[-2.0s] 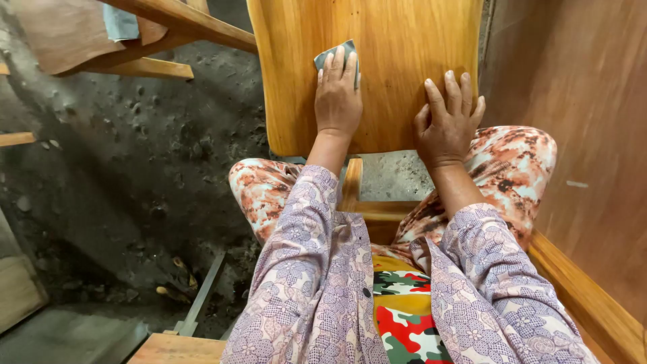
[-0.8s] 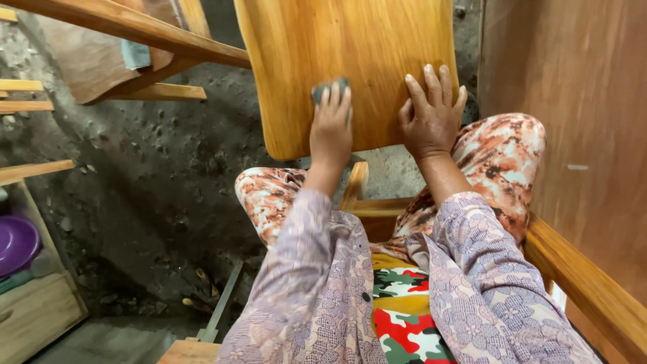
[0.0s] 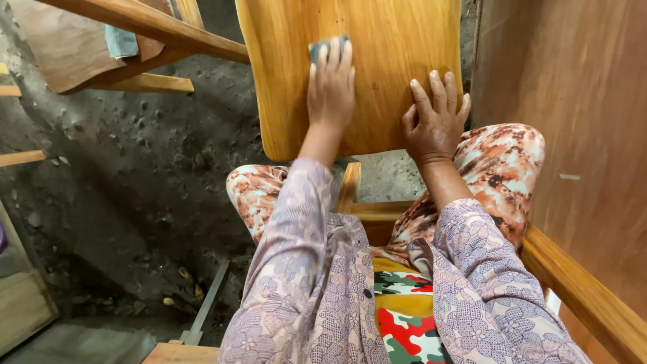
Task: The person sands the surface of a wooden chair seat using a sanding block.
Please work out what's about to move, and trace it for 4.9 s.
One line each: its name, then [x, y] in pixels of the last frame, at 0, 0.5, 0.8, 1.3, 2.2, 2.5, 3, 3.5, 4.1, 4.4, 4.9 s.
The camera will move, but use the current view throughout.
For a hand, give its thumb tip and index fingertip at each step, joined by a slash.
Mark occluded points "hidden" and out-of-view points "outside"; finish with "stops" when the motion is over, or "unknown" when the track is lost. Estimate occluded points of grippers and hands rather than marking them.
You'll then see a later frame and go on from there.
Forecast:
grey sanding block: [330, 55] [335, 95] [331, 40] [338, 135] [329, 133] [324, 62] [321, 40] [332, 128] [333, 105] [336, 118] [330, 42]
left hand: [352, 70]/[348, 43] [358, 109]/[355, 86] [354, 57]/[349, 31] [357, 151]/[356, 128] [343, 147]/[342, 127] [344, 76]/[339, 53] [343, 50]/[336, 26] [348, 139]/[346, 118] [353, 117]/[350, 93] [353, 130]/[352, 107] [347, 56]/[344, 30]

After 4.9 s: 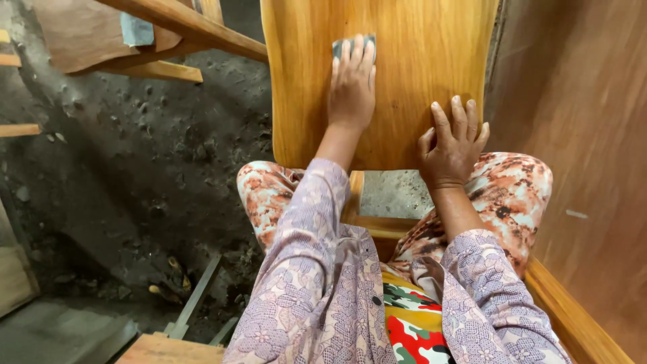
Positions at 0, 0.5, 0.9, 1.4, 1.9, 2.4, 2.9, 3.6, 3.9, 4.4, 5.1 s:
grey sanding block: [354, 53] [349, 130] [352, 84] [347, 96] [343, 117] [347, 51] [350, 139] [352, 39] [356, 146] [357, 11] [361, 37]
left hand: [369, 69]/[369, 43] [368, 142]/[368, 119] [371, 99]/[368, 75] [366, 106]/[364, 83] [359, 132]/[359, 109] [366, 66]/[362, 38] [368, 155]/[368, 134] [373, 53]/[369, 28] [370, 163]/[372, 140] [373, 29]/outside [376, 56]/[377, 31]

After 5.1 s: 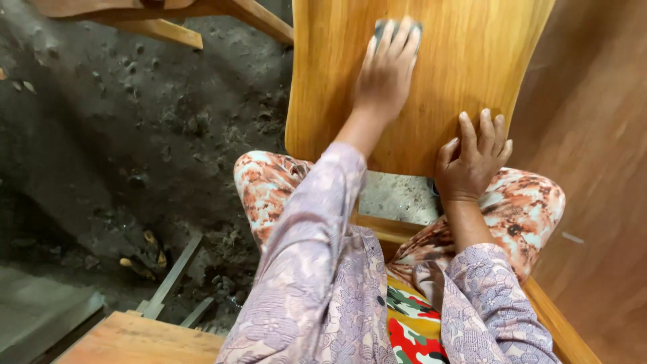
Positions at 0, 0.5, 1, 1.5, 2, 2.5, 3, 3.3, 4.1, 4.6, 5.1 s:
grey sanding block: [397, 37] [380, 119] [345, 155] [364, 147] [379, 164] [441, 153] [431, 146] [429, 124] [418, 54] [400, 155] [396, 98]
left hand: [409, 61]/[415, 34] [396, 139]/[400, 115] [334, 153]/[337, 142] [338, 149]/[344, 145] [360, 152]/[364, 147] [304, 143]/[349, 133] [265, 133]/[323, 116] [313, 122]/[305, 97] [318, 95]/[298, 72] stops
right hand: [456, 142]/[461, 117] [452, 144]/[457, 116] [403, 168]/[410, 146] [361, 169]/[363, 157] [391, 180]/[387, 177] [444, 157]/[445, 131] [409, 157]/[414, 131] [404, 134]/[414, 108] [403, 65]/[395, 45] [381, 166]/[378, 145] [376, 105]/[378, 88]

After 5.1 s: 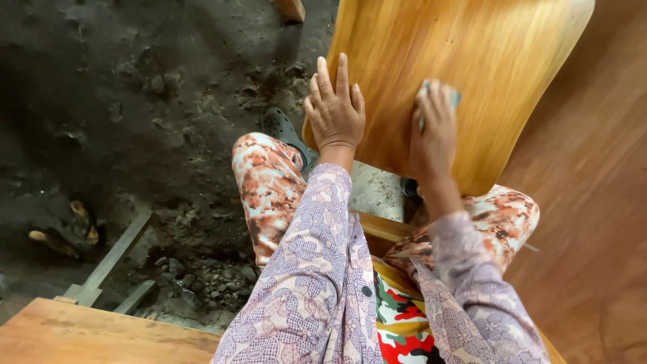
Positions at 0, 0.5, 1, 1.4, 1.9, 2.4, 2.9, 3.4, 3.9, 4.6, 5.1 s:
grey sanding block: [438, 105] [427, 135] [422, 164] [457, 83] [438, 161] [454, 122] [468, 96] [457, 98] [433, 146] [454, 62] [440, 138]
right hand: [418, 109]/[419, 92] [414, 139]/[413, 119] [401, 172]/[406, 149] [439, 89]/[438, 69] [412, 167]/[420, 145] [432, 127]/[439, 105] [447, 102]/[451, 80] [439, 106]/[442, 83] [412, 152]/[415, 131] [432, 66]/[438, 49] [438, 142]/[427, 124]

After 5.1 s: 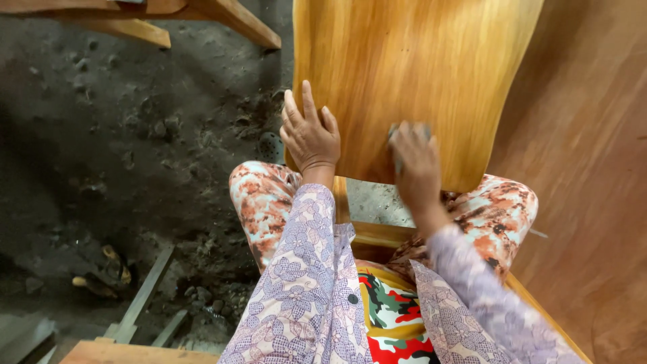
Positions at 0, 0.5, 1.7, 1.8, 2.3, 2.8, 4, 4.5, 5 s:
grey sanding block: [409, 145] [427, 76] [414, 175] [416, 166] [439, 49] [423, 164] [407, 80] [387, 141] [388, 55]
right hand: [409, 148]/[394, 133] [416, 81]/[410, 61] [396, 183]/[396, 164] [401, 173]/[397, 155] [422, 57]/[421, 40] [409, 171]/[407, 153] [394, 88]/[387, 72] [372, 151]/[368, 133] [381, 65]/[371, 47]

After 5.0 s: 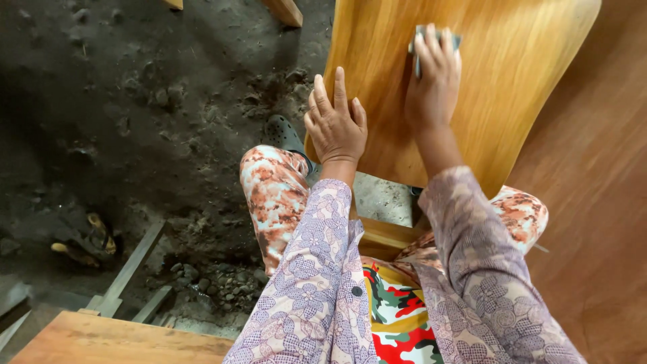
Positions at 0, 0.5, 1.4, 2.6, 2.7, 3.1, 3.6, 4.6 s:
grey sanding block: [434, 49] [403, 164] [419, 194] [456, 116] [464, 94] [440, 182] [471, 83] [481, 40]
left hand: [354, 99]/[337, 70] [357, 100]/[340, 72] [359, 172]/[344, 147] [355, 178]/[349, 152] [357, 180]/[357, 156] [362, 177]/[364, 155] [363, 177]/[364, 153] [364, 173]/[367, 151]
right hand: [424, 58]/[417, 38] [389, 178]/[387, 151] [399, 201]/[402, 180] [446, 126]/[441, 101] [447, 99]/[446, 83] [421, 190]/[424, 169] [456, 88]/[453, 74] [458, 44]/[461, 25]

